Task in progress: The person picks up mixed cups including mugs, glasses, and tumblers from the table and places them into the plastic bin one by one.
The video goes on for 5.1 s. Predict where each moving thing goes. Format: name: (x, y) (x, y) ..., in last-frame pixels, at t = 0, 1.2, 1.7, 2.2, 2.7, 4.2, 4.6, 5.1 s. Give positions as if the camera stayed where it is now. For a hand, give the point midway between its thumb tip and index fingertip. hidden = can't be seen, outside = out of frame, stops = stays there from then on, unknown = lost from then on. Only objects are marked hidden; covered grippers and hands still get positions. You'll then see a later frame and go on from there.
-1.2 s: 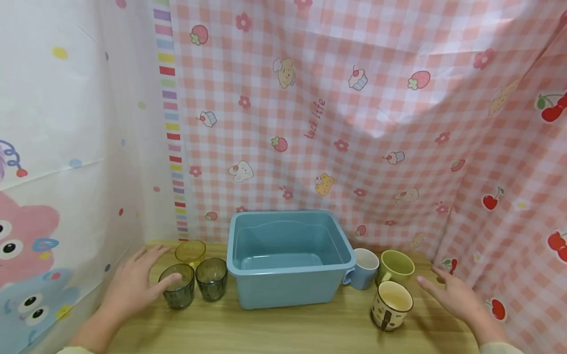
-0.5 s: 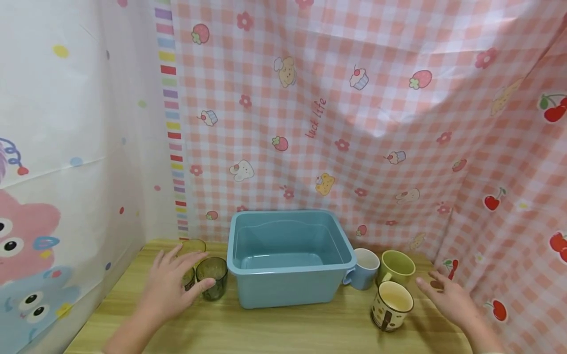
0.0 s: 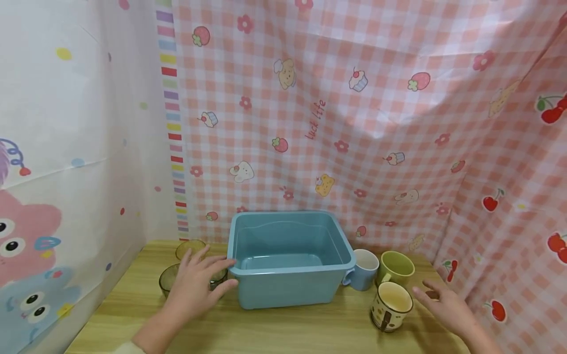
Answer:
right hand: (410, 278) (385, 296) (387, 296) (388, 298) (388, 300) (394, 318) stops

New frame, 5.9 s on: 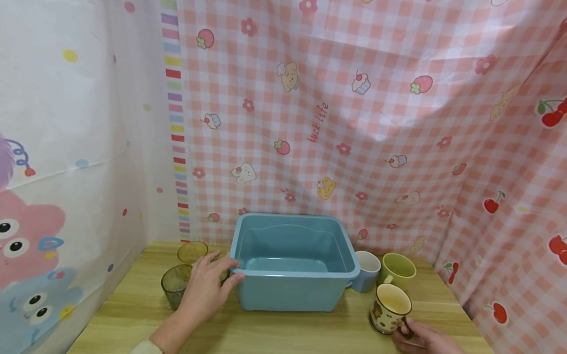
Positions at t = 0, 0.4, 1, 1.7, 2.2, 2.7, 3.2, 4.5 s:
cream patterned mug with brown handle: (390, 309) (388, 311) (390, 311) (402, 290) (405, 273) (402, 255) (386, 245) (331, 233)
right hand: (397, 318) (390, 319) (393, 315) (415, 298) (423, 281) (421, 266) (403, 254) (346, 239)

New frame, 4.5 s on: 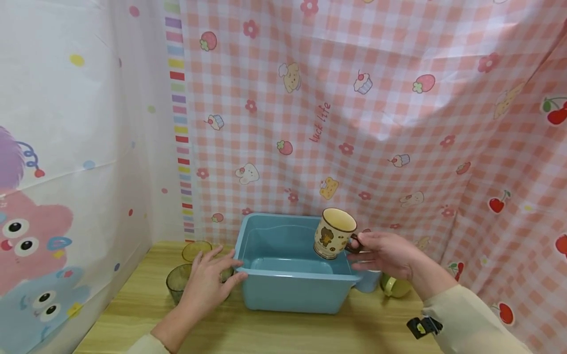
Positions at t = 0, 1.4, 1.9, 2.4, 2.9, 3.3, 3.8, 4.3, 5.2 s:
cream patterned mug with brown handle: (334, 233) (303, 242) (292, 252) (283, 256) (277, 259) (275, 260) (274, 262) (275, 264) (285, 265)
right hand: (348, 239) (318, 242) (307, 247) (299, 254) (293, 259) (291, 260) (292, 263) (293, 266) (303, 270)

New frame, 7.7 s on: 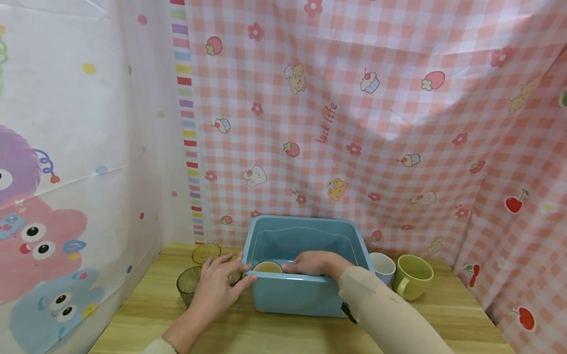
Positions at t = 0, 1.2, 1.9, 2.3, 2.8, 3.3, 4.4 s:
right hand: (284, 267) (289, 246) (306, 237) (324, 230) (347, 224) (369, 222) (390, 236)

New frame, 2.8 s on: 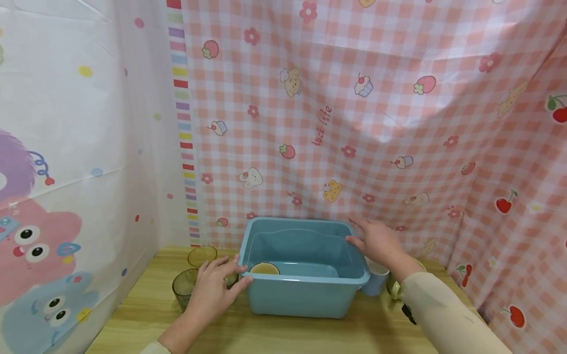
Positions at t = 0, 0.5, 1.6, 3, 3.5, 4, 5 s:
right hand: (343, 225) (364, 223) (384, 236) (385, 256) (394, 276) (391, 286) (393, 288)

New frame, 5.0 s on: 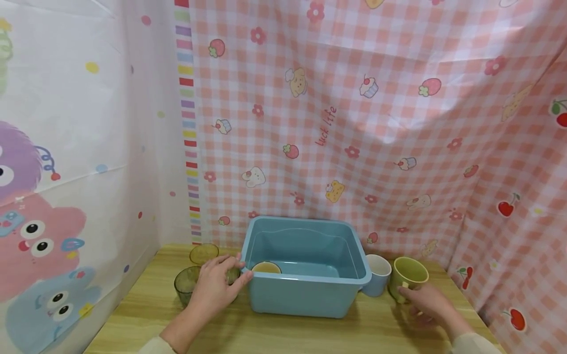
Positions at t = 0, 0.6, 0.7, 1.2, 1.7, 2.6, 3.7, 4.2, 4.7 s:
olive green mug: (408, 277) (409, 279) (409, 280) (411, 281) (412, 282) (410, 281) (418, 274) (421, 267) (427, 252)
right hand: (394, 288) (402, 292) (404, 292) (411, 293) (413, 293) (416, 287) (427, 280) (431, 271) (437, 259)

